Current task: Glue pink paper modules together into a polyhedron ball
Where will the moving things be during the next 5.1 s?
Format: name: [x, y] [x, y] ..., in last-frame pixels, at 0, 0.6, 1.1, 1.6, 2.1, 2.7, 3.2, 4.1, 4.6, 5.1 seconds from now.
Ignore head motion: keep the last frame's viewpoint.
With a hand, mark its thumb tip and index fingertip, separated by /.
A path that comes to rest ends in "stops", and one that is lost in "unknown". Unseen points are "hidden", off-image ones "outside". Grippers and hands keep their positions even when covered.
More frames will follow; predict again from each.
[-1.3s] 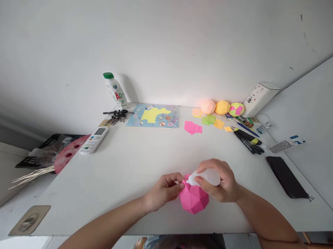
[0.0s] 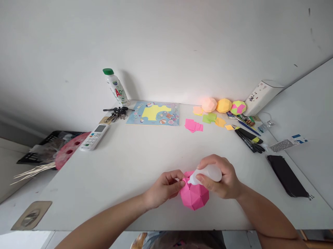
small white glue bottle: [208, 175] [207, 179] [208, 177] [209, 174] [209, 176] [221, 145] [215, 149] stops
left hand: [188, 182]/[184, 187] [188, 181]/[185, 187] [188, 182]/[185, 188] [188, 183]/[185, 189] [189, 183]/[185, 190] [186, 182]/[185, 188] [182, 186]/[188, 190] [185, 190]/[188, 192] [185, 190]/[188, 193] [186, 194]/[192, 197]
right hand: [199, 175]/[201, 173] [198, 180]/[200, 181] [197, 179]/[200, 179] [199, 176]/[202, 174] [198, 177]/[201, 175] [230, 141]/[223, 142] [208, 151]/[212, 147] [208, 153]/[210, 145] [213, 158]/[216, 150] [195, 202]/[191, 186]

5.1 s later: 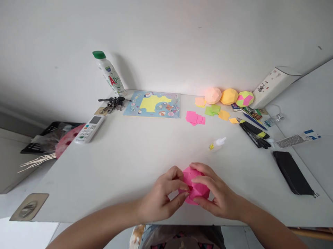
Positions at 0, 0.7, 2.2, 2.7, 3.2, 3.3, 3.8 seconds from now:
left hand: [186, 192]/[192, 195] [184, 193]/[183, 201] [183, 195]/[190, 201] [184, 192]/[191, 198] [182, 191]/[188, 197] [182, 190]/[187, 197] [183, 187]/[184, 198]
right hand: [195, 199]/[191, 184] [196, 196]/[193, 191] [197, 196]/[193, 194] [198, 195]/[196, 194] [197, 196]/[192, 185] [196, 196]/[191, 180] [195, 194]/[187, 176]

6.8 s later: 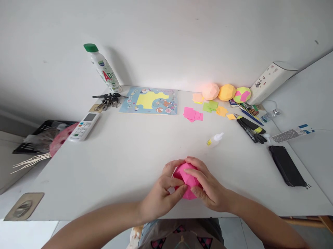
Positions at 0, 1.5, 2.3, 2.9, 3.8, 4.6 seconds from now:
pink paper polyhedron ball: [188, 181] [188, 181] [188, 181] [188, 180] [197, 180] [188, 173]
left hand: [187, 184]/[189, 198] [185, 183]/[186, 195] [185, 182]/[187, 195] [186, 183]/[187, 195] [189, 192]/[193, 171] [190, 188]/[186, 161]
right hand: [194, 188]/[184, 173] [194, 185]/[186, 170] [194, 185]/[186, 170] [193, 189]/[186, 169] [204, 166]/[195, 161] [203, 172]/[201, 172]

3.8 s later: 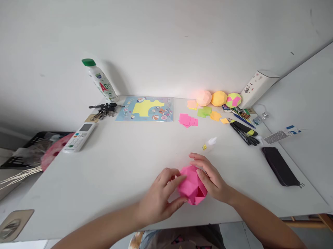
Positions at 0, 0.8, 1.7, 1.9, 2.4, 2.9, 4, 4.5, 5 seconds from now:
pink paper polyhedron ball: [193, 185] [184, 179] [186, 184] [187, 184] [185, 189] [185, 190] [184, 188] [185, 192] [184, 189]
left hand: [185, 198]/[188, 176] [186, 194]/[181, 166] [187, 199]/[185, 173] [188, 199]/[186, 172] [193, 219]/[186, 173] [193, 219]/[192, 174] [187, 203]/[187, 169] [188, 218]/[191, 175] [179, 209]/[188, 172]
right hand: [199, 171]/[190, 166] [198, 176]/[196, 176] [192, 191]/[189, 185] [193, 190]/[190, 185] [193, 189]/[192, 190] [191, 191]/[190, 187] [197, 181]/[192, 181] stops

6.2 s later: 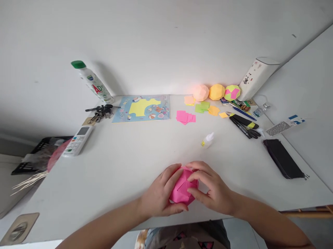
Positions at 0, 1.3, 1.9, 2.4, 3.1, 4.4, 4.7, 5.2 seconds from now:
pink paper polyhedron ball: [183, 186] [181, 187] [183, 189] [183, 190] [182, 185] [173, 182] stops
small white glue bottle: [208, 140] [208, 140] [208, 140] [208, 140] [208, 140] [196, 169] [194, 172] [193, 175]
left hand: [186, 214]/[184, 170] [188, 213]/[185, 170] [193, 219]/[186, 171] [193, 218]/[186, 171] [181, 192]/[182, 181] [172, 171]/[174, 179] [172, 174]/[173, 182] [173, 174]/[174, 182]
right hand: [191, 189]/[189, 184] [191, 188]/[192, 193] [188, 194]/[188, 196] [186, 194]/[186, 196] [212, 155]/[214, 150] [187, 169]/[193, 159] [185, 171]/[188, 161] [185, 173]/[186, 164]

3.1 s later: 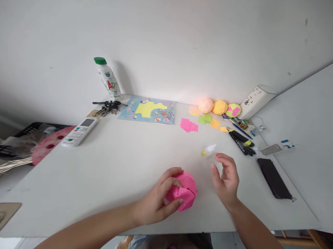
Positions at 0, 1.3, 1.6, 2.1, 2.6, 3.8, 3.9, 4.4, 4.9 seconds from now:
pink paper polyhedron ball: [182, 192] [174, 188] [173, 188] [173, 188] [173, 188] [173, 188] [173, 189] [174, 190] [176, 191]
small white glue bottle: [208, 150] [199, 176] [198, 179] stops
left hand: [180, 199]/[182, 187] [174, 176]/[175, 184] [175, 179]/[174, 187] [176, 179]/[175, 187] stops
right hand: [212, 166]/[215, 161] [192, 175]/[199, 166] [190, 177]/[195, 168] [190, 178]/[194, 170] [190, 177]/[192, 170] [192, 176]/[195, 174] [191, 176]/[195, 174] [191, 176]/[197, 172] [189, 178]/[197, 173]

